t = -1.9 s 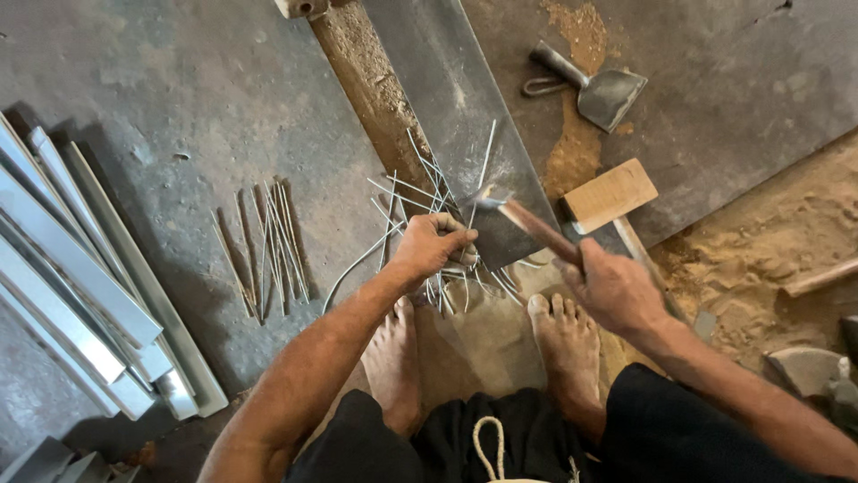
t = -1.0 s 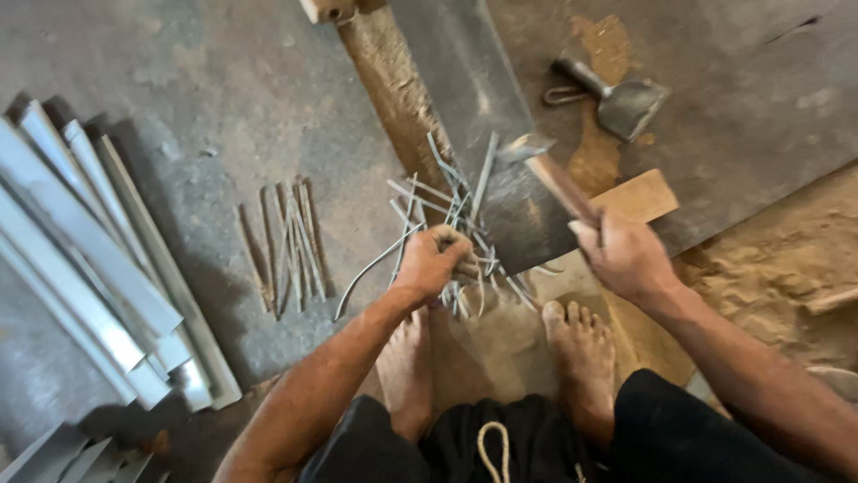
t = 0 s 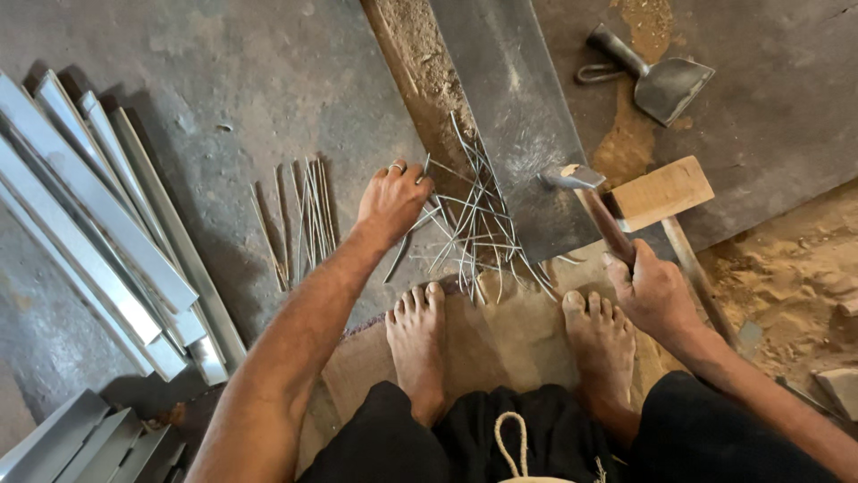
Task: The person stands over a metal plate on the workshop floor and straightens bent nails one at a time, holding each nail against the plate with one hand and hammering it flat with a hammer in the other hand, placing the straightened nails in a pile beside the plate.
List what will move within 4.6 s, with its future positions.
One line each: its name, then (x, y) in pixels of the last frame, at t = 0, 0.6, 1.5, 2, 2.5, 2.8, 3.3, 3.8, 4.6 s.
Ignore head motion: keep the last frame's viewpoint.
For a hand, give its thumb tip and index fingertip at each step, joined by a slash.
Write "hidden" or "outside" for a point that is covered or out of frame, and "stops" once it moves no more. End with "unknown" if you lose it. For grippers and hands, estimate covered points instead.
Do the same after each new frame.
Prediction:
metal hammer with wooden handle: (599, 215) (597, 203) (645, 171) (599, 172) (596, 196) (594, 202) (576, 192) (617, 175) (602, 161)
thin nail-like metal wire: hidden hidden (505, 190) (506, 185) (512, 178) (520, 176) (529, 165) (514, 175) (512, 189)
left hand: (415, 195)/(420, 189) (334, 267)/(336, 265) (455, 232)/(453, 232) (456, 224)/(453, 227) (462, 213)/(462, 213) (469, 209)/(470, 208) (477, 200)/(477, 203) (471, 212)/(465, 216) (451, 222)/(455, 222)
right hand: (610, 260)/(630, 259) (613, 254)/(623, 256) (651, 232)/(656, 227) (631, 230)/(651, 232) (619, 240)/(638, 234) (619, 245)/(634, 243) (615, 248)/(634, 242) (639, 224)/(647, 224) (622, 219)/(642, 219)

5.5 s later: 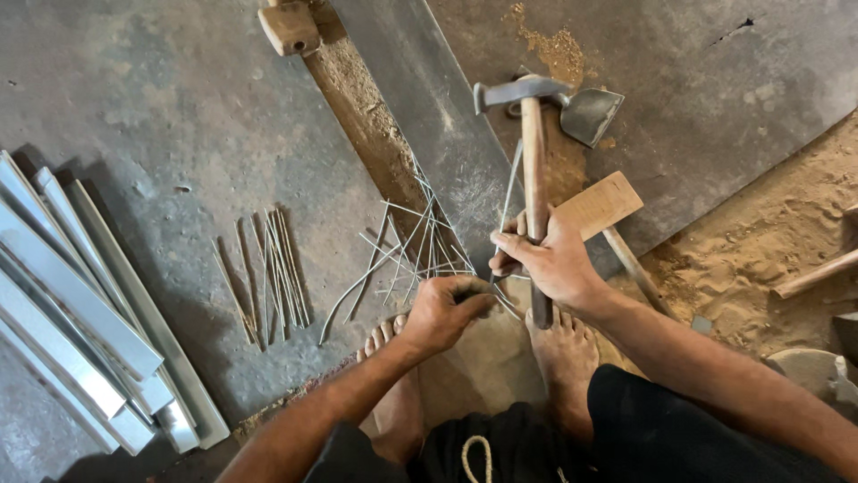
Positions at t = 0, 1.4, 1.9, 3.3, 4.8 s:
metal hammer with wooden handle: (534, 161) (548, 177) (530, 230) (546, 246) (589, 203)
thin nail-like metal wire: (509, 195) (477, 201) (476, 197) (312, 204) (306, 244)
curved nail-like metal wire: (355, 283) (355, 283) (355, 283) (355, 283) (462, 211)
left hand: (487, 298)/(491, 299) (460, 280)/(459, 286) (463, 268)/(463, 273) (341, 264)/(336, 261) (438, 239)/(438, 237)
right hand: (504, 235)/(509, 235) (572, 237)/(585, 239) (568, 256)/(572, 251) (572, 291)/(588, 281) (599, 247)/(607, 252)

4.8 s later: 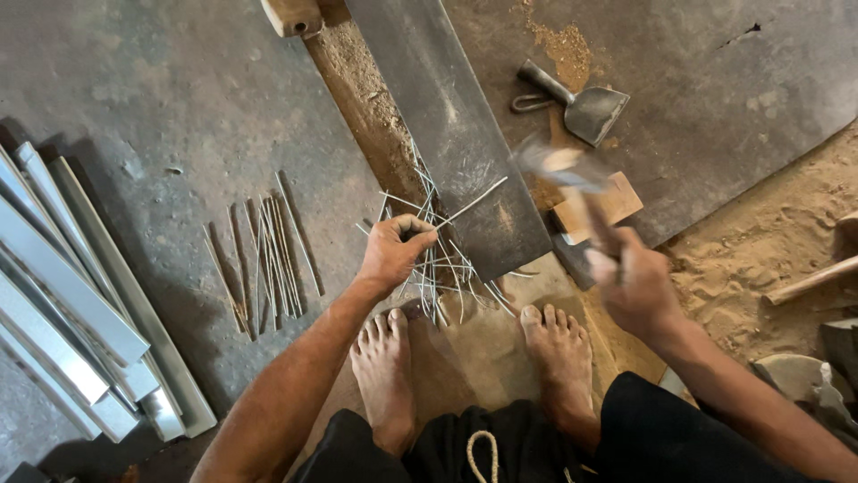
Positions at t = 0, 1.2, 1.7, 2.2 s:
metal hammer with wooden handle: (587, 204) (571, 202) (529, 225) (526, 231)
left hand: (434, 234)/(435, 231) (431, 234)/(426, 236) (446, 227)/(444, 227) (419, 248)/(423, 239)
right hand: (595, 249)/(603, 254) (588, 253)/(598, 244) (564, 274)/(585, 274) (560, 274)/(581, 272)

